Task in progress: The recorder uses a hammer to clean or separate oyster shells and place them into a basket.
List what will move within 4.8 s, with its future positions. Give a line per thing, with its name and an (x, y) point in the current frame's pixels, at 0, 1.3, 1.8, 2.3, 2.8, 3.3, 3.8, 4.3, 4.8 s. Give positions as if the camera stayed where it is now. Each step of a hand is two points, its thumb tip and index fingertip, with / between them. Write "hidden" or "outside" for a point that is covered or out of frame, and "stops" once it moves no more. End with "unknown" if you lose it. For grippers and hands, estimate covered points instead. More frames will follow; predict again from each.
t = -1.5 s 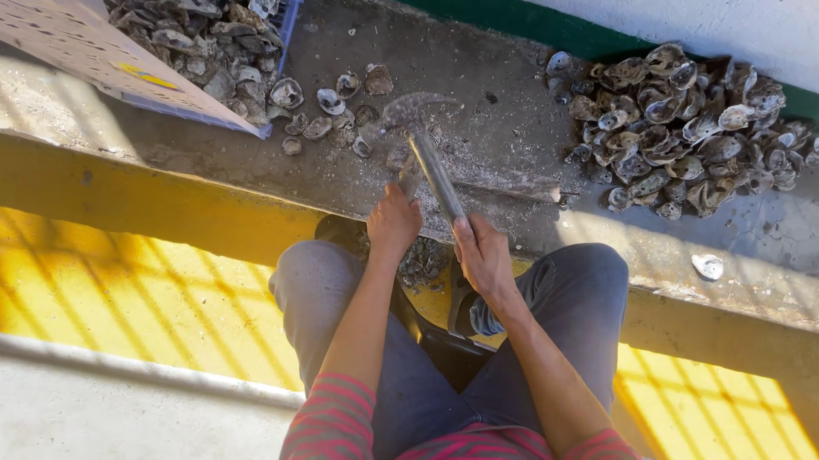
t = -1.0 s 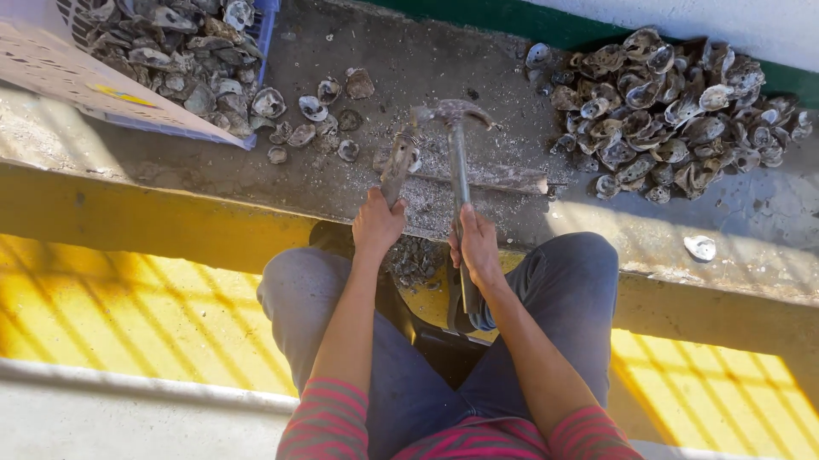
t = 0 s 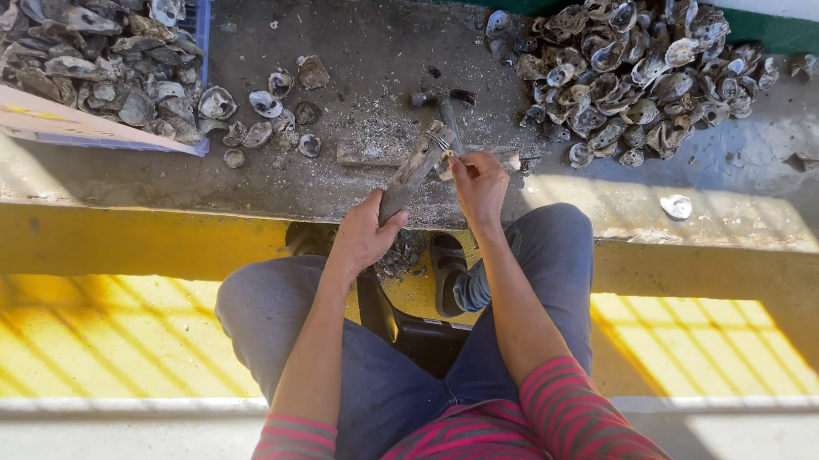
claw hammer: (452, 132) (452, 132) (452, 132) (454, 125) (457, 146) (411, 151) (403, 170) (449, 152) (444, 131)
wire-wrapped wooden punch stick: (409, 175) (251, 146) (297, 154) (355, 163) (357, 161) (362, 160) (366, 168) (352, 166) (395, 178)
tan and white oyster shell: (312, 73) (298, 72) (368, 143) (380, 156) (380, 156) (380, 156) (380, 156) (380, 156) (427, 160)
left hand: (405, 214)/(387, 205) (278, 161)/(289, 179) (322, 176)/(322, 191) (369, 190)/(347, 189) (369, 190)/(345, 187) (372, 193)/(347, 189) (374, 198)/(347, 189) (364, 192)/(353, 199) (395, 217)/(374, 209)
right hand: (454, 157)/(457, 163) (320, 88)/(298, 59) (376, 127)/(374, 124) (442, 135)/(446, 126) (457, 162)/(455, 179) (432, 215)/(440, 174) (434, 222)/(442, 186) (449, 176)/(456, 154) (437, 148)/(442, 151)

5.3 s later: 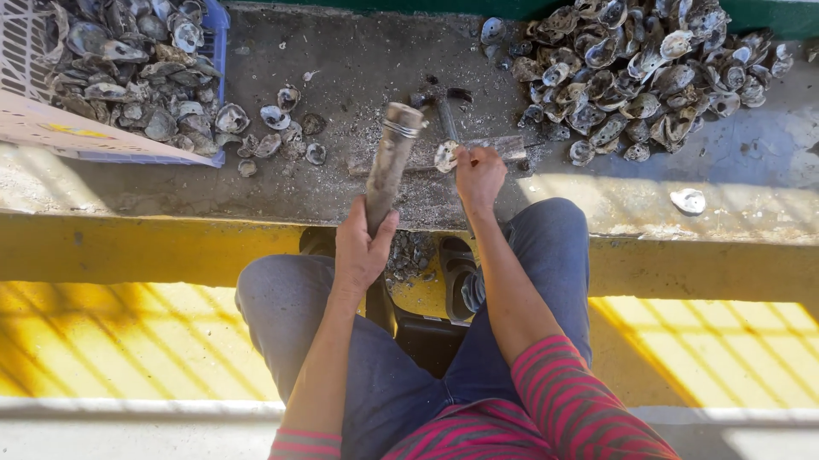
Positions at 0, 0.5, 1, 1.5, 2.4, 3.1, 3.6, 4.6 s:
claw hammer: (449, 128) (449, 128) (449, 128) (449, 128) (455, 150) (403, 179) (400, 183) (449, 159)
wire-wrapped wooden punch stick: (386, 172) (247, 168) (239, 159) (349, 171) (368, 177) (370, 179) (370, 180) (376, 185)
tan and white oyster shell: (447, 156) (626, 80) stops
dark round oyster shell: (312, 124) (312, 124) (310, 121) (377, 159) (384, 165) stops
left hand: (392, 211)/(378, 203) (286, 189)/(287, 200) (270, 180)/(277, 197) (362, 198)/(348, 208) (376, 203)/(355, 204) (379, 207)/(355, 206) stops
right hand: (458, 148)/(459, 163) (478, 124)/(481, 111) (323, 120)/(311, 107) (398, 158)/(397, 148) (452, 171)/(452, 183) (432, 223)/(436, 191) (428, 232)/(435, 198) (444, 181)/(450, 168)

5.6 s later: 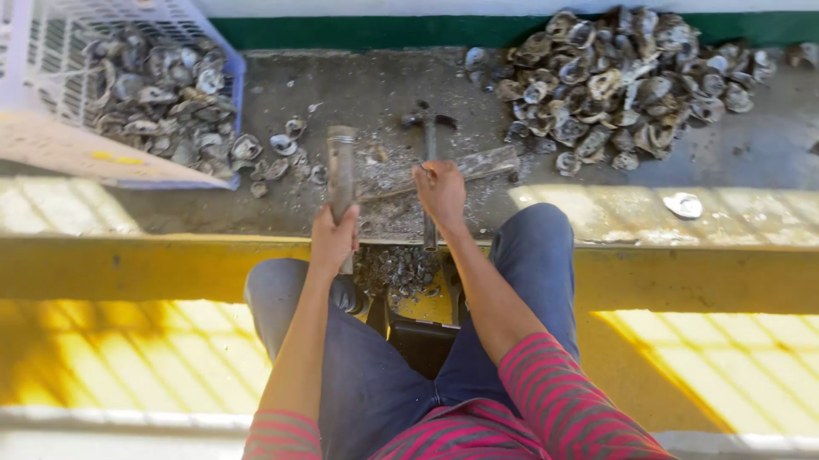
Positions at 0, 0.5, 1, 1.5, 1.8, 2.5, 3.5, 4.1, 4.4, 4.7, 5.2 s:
claw hammer: (430, 153) (430, 153) (430, 153) (430, 153) (430, 153) (430, 153) (435, 152) (415, 112) (401, 187) (400, 176) (403, 180)
wire-wrapped wooden punch stick: (340, 183) (373, 199) (379, 196) (294, 191) (247, 188) (281, 184) (370, 187) (373, 183) (370, 188) (374, 184) (379, 173)
dark round oyster shell: (376, 155) (400, 171) (411, 161) (523, 104) hidden hidden hidden hidden hidden hidden hidden
small gray oyster shell: (317, 174) (317, 174) (317, 174) (317, 174) (317, 174) (357, 155) (381, 171) hidden hidden hidden hidden
left hand: (352, 206)/(346, 213) (383, 231)/(361, 224) (391, 228)/(378, 230) (325, 214)/(318, 216) (280, 205)/(284, 210) (301, 201)/(304, 213) (382, 210)/(364, 215) (382, 210)/(363, 211) (382, 211)/(362, 210) (382, 210)/(358, 205) (381, 199)/(375, 192)
right hand: (413, 164)/(432, 156) (408, 166)/(415, 171) (421, 161)/(429, 172) (519, 126)/(514, 127) (374, 160)/(373, 154) (352, 168)/(357, 153) (424, 175)/(434, 186) (427, 183)/(439, 139) (418, 230)/(425, 199) (423, 235)/(430, 199) (423, 238)/(430, 204)

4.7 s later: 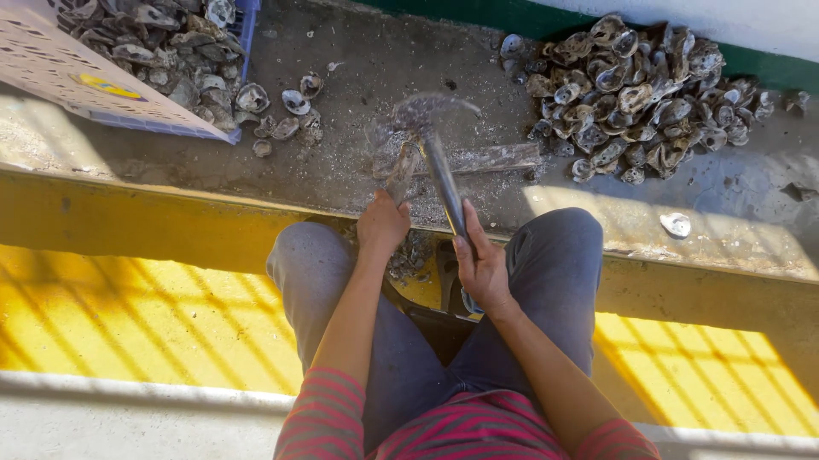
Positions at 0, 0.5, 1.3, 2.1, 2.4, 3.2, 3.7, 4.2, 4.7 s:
claw hammer: (440, 172) (441, 178) (471, 147) (469, 152) (469, 152) (469, 152) (468, 151) (462, 155) (451, 142)
wire-wrapped wooden punch stick: (399, 175) (404, 165) (399, 159) (401, 171) (358, 163) (357, 156) (374, 171) (387, 143) (387, 121)
flat wooden plank: (461, 161) (461, 161) (461, 161) (461, 161) (461, 161) (461, 161) (451, 156) (435, 170) (430, 161)
small gray oyster shell: hidden hidden hidden (447, 145) (443, 121) (486, 72) hidden hidden hidden
left hand: (405, 204)/(378, 195) (404, 192)/(397, 183) (401, 185)/(380, 180) (398, 197)/(380, 194) (365, 182)/(358, 198) (365, 187)/(356, 196) (380, 196)/(355, 189) (391, 174)/(366, 164) (398, 147)/(371, 144)
right hand: (459, 237)/(471, 201) (456, 240)/(468, 206) (470, 175)/(481, 153) (456, 151)/(460, 150) (475, 145)/(480, 134) (481, 82)/(482, 86) (459, 150)/(494, 128) (451, 161)/(463, 170) (446, 168)/(461, 169)

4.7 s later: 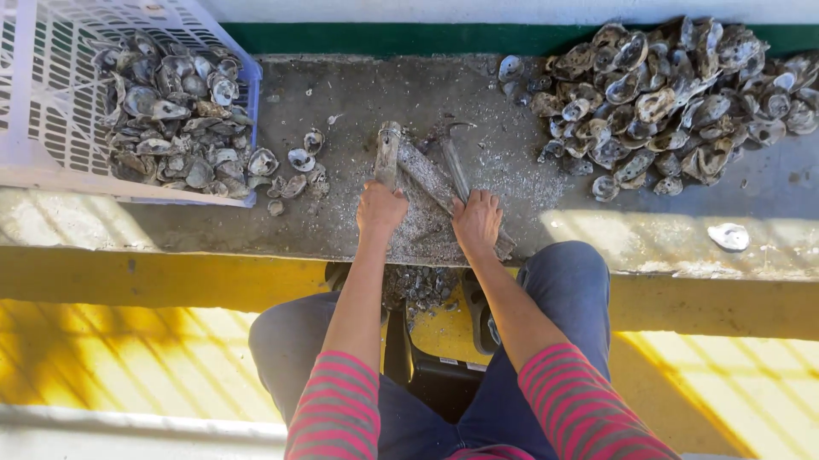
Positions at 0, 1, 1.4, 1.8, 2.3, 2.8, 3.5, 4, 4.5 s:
claw hammer: (457, 172) (410, 183) (422, 161) (473, 184) (425, 165) (425, 165) (425, 165) (425, 165) (451, 193)
wire-wrapped wooden punch stick: (385, 162) (339, 185) (317, 201) (229, 207) (215, 187) (188, 188) (204, 180) (272, 172) (376, 202)
flat wooden plank: (442, 189) (426, 196) stops
brown oyster shell with white rim: (314, 141) (314, 141) (314, 141) (314, 141) hidden hidden (300, 132) (367, 151) (391, 207)
white oyster shell with dark spot: (301, 160) (301, 160) (301, 160) (301, 160) (294, 161) (288, 162) hidden hidden (332, 160)
cupped mottled oyster shell: (262, 162) (262, 162) (262, 162) (262, 162) hidden hidden (318, 153) (314, 156) (311, 159)
left hand: (399, 188)/(373, 187) (339, 236)/(322, 212) (335, 240)/(328, 231) (269, 223)/(261, 224) (242, 216)/(235, 220) (222, 219)/(213, 222) (234, 213)/(225, 214) (290, 214)/(283, 214) (371, 240)/(360, 226)
right hand: (454, 200)/(471, 197) (426, 211)/(427, 178) (429, 193)/(439, 167) (471, 205)/(485, 188) (200, 167)/(178, 119) (288, 179)/(275, 164) (324, 137)/(328, 128) (414, 141)/(414, 141) (457, 186)/(466, 190)

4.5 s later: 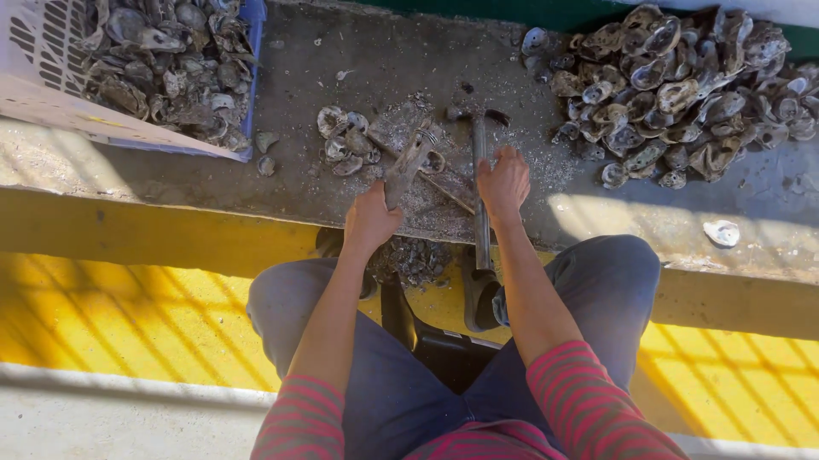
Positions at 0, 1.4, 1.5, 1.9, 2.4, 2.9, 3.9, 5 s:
claw hammer: (481, 169) (452, 184) (444, 190) (493, 197) (497, 191) (499, 178) (499, 178) (500, 160)
wire-wrapped wooden punch stick: (403, 171) (408, 174) (406, 175) (398, 181) (387, 195) (409, 206) (290, 157) (386, 182)
brown oyster shell with white rim: (433, 162) (433, 162) (433, 162) (433, 162) (433, 162) (449, 187) hidden hidden
left hand: (395, 210)/(382, 194) (401, 208)/(386, 193) (400, 211)/(385, 193) (401, 217)/(381, 203) (389, 233)/(370, 221) (404, 241)/(386, 226) (326, 189)/(313, 190) (385, 221)/(367, 209)
right hand: (483, 163)/(490, 167) (456, 213)/(480, 174) (449, 216)/(461, 181) (463, 220)/(508, 186) (483, 212)/(507, 187) (448, 185)/(452, 193) (371, 125)/(377, 114) (462, 181)/(472, 170)

